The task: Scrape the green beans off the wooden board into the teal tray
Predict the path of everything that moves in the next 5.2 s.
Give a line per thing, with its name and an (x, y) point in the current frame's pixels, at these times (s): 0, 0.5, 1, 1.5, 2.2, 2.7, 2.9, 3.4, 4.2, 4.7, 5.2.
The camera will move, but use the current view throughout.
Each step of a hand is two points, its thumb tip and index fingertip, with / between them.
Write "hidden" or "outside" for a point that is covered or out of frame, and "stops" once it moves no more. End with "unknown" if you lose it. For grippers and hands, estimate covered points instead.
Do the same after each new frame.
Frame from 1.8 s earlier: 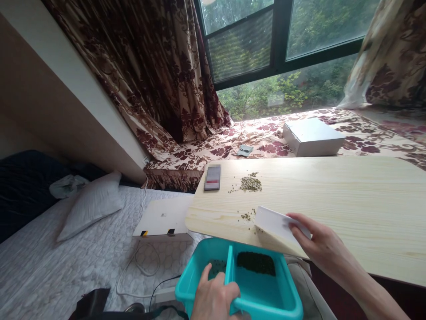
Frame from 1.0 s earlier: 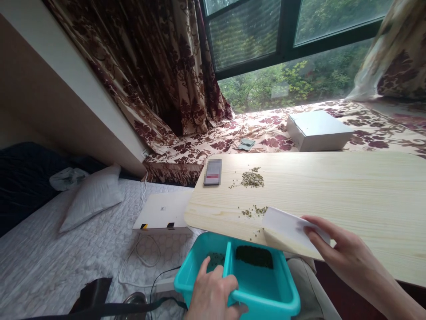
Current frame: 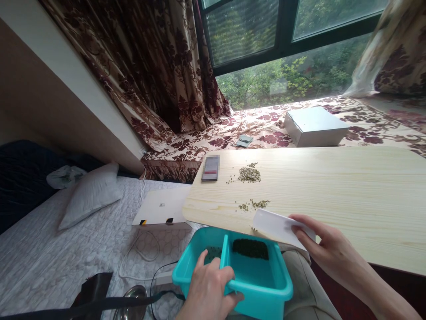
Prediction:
white plastic scraper: (280, 228) (274, 234) (280, 220) (263, 204) (263, 211) (271, 217) (269, 218) (256, 207) (251, 195) (251, 205) (244, 212)
teal two-compartment tray: (233, 268) (233, 269) (234, 265) (233, 265) (232, 266) (231, 266) (231, 266) (227, 265) (212, 260) (219, 261) (219, 261)
small pile of green beans: (254, 205) (254, 205) (254, 205) (242, 205) (241, 214) (240, 215) (238, 215) (235, 218) (231, 215) (229, 217) (225, 221)
left hand: (237, 296)/(231, 285) (236, 296)/(230, 284) (237, 296)/(230, 284) (238, 298)/(231, 283) (236, 296)/(229, 284) (236, 295)/(229, 285) (234, 295)/(228, 286) (231, 294)/(223, 283) (216, 285)/(211, 276) (223, 288)/(217, 278) (223, 288)/(217, 277)
right hand: (295, 226)/(286, 223) (287, 228)/(279, 227) (290, 217)/(284, 214) (276, 203)/(267, 200) (273, 206)/(265, 203) (283, 214)/(275, 209) (281, 214)/(272, 210) (267, 203)/(259, 200) (258, 193)/(253, 190) (261, 201)/(255, 199) (254, 206)/(246, 205)

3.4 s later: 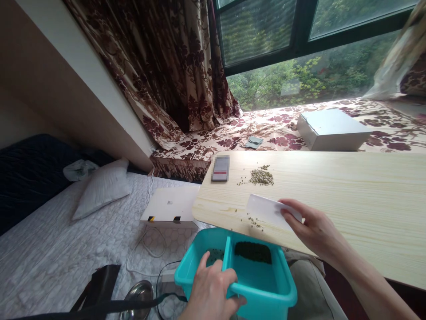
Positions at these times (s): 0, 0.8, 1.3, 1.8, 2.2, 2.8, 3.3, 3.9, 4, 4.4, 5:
white plastic scraper: (271, 212) (264, 199) (265, 210) (257, 216) (255, 220) (245, 216) (259, 216) (278, 221) (278, 221) (275, 218) (285, 223)
teal two-compartment tray: (236, 269) (222, 263) (229, 265) (229, 265) (229, 265) (226, 265) (229, 267) (239, 268) stops
small pile of green beans: (254, 222) (251, 219) (249, 221) (245, 225) (243, 226) (249, 225) (250, 226) (255, 225) stops
left hand: (241, 300)/(233, 288) (225, 289)/(220, 279) (233, 293)/(226, 282) (232, 293)/(227, 282) (233, 293)/(227, 281) (231, 294)/(224, 282) (234, 295)/(228, 283) (244, 304)/(234, 287) (247, 305)/(237, 288) stops
right hand: (283, 209)/(274, 204) (273, 197)/(266, 193) (277, 206)/(269, 203) (268, 210)/(259, 209) (266, 214)/(258, 214) (255, 210)/(246, 212) (273, 212)/(263, 210) (292, 218)/(282, 215) (291, 217)/(280, 215) (289, 215)/(278, 212) (300, 221)/(288, 217)

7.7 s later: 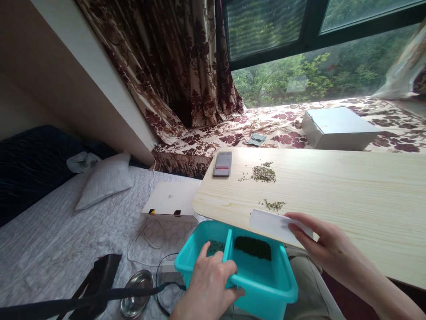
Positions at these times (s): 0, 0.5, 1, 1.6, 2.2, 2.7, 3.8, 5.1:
white plastic scraper: (278, 227) (293, 223) (291, 217) (284, 209) (277, 214) (278, 214) (264, 215) (250, 224)
teal two-compartment tray: (237, 261) (238, 263) (238, 264) (238, 262) (238, 263) (237, 262) (237, 262) (228, 259)
small pile of green beans: (273, 205) (262, 209) (260, 208) (258, 210) (256, 216) (254, 217) (249, 223) (274, 206)
left hand: (240, 294)/(234, 278) (242, 297)/(234, 280) (242, 296)/(234, 281) (242, 295)/(234, 281) (241, 294)/(234, 281) (242, 295)/(234, 280) (240, 293)/(233, 280) (232, 287)/(225, 276)
right hand: (289, 224)/(280, 220) (304, 222)/(296, 217) (303, 215)/(295, 209) (296, 206)/(288, 201) (291, 212)/(282, 207) (290, 212)/(282, 208) (276, 210)/(267, 206) (265, 220)/(255, 218)

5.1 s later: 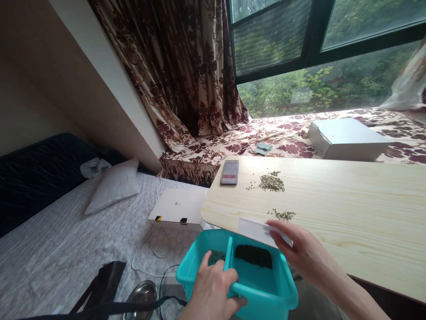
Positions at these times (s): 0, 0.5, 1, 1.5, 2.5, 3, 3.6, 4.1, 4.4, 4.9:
white plastic scraper: (261, 233) (287, 240) (326, 216) (312, 216) (320, 234) (319, 233) (325, 246) (327, 244) (327, 241) (319, 242)
teal two-compartment tray: (238, 270) (248, 280) (265, 281) (263, 281) (267, 287) (265, 281) (263, 284) stops
small pile of green beans: (283, 215) (283, 215) (283, 215) (284, 217) (282, 226) (282, 226) (282, 227) (282, 227) (282, 226) (282, 230)
left hand: (242, 302)/(234, 288) outside/(246, 300) (257, 297)/(260, 297) (257, 306)/(256, 301) outside/(261, 304) outside/(259, 298) outside/(259, 303) stops
right hand: (276, 229)/(265, 227) (302, 235)/(291, 229) (345, 213)/(331, 207) (325, 210)/(314, 207) (337, 229)/(324, 224) (334, 232)/(322, 227) (343, 243)/(329, 236) (346, 243)/(331, 235) (344, 237)/(332, 231) (335, 236)/(322, 231)

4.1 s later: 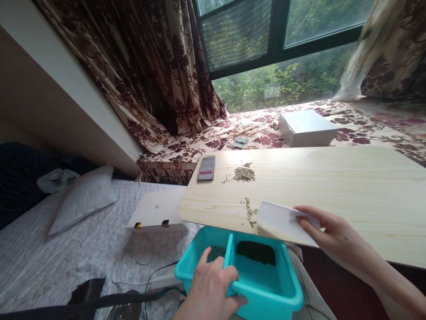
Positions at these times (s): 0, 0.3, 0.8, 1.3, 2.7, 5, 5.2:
white plastic scraper: (286, 221) (286, 218) (279, 221) (277, 221) (280, 227) (275, 210) (275, 213)
small pile of green beans: (250, 212) (251, 212) (250, 215) (250, 220) (249, 215) (248, 204) (247, 206)
right hand: (298, 217)/(289, 213) (297, 213)/(291, 209) (290, 213)/(282, 211) (287, 215)/(280, 212) (291, 220)/(283, 217) (287, 207)/(279, 203) (286, 209)/(278, 205)

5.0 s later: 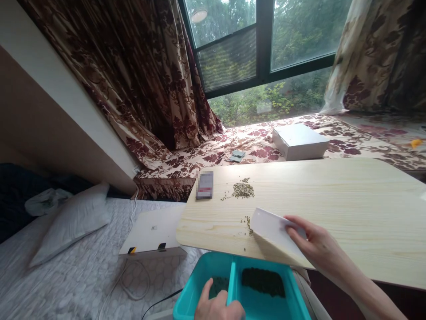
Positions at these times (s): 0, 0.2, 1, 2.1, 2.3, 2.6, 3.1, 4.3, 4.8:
white plastic scraper: (276, 230) (277, 233) (274, 239) (274, 240) (281, 241) (279, 240) (271, 237) (269, 247) (299, 238)
teal two-compartment tray: hidden hidden (242, 301) (242, 303) (242, 303) (242, 303) (239, 300) (235, 294) (246, 294)
small pile of green beans: (248, 225) (248, 227) (246, 227) (246, 227) (249, 229) (248, 230) (245, 233) (254, 225) (254, 225)
right hand: (288, 227)/(280, 222) (288, 229)/(279, 224) (284, 232)/(276, 229) (284, 233)/(277, 230) (291, 236)/(283, 232) (289, 234)/(282, 229) (281, 230)/(273, 227) (276, 238)/(271, 236) (315, 238)/(309, 231)

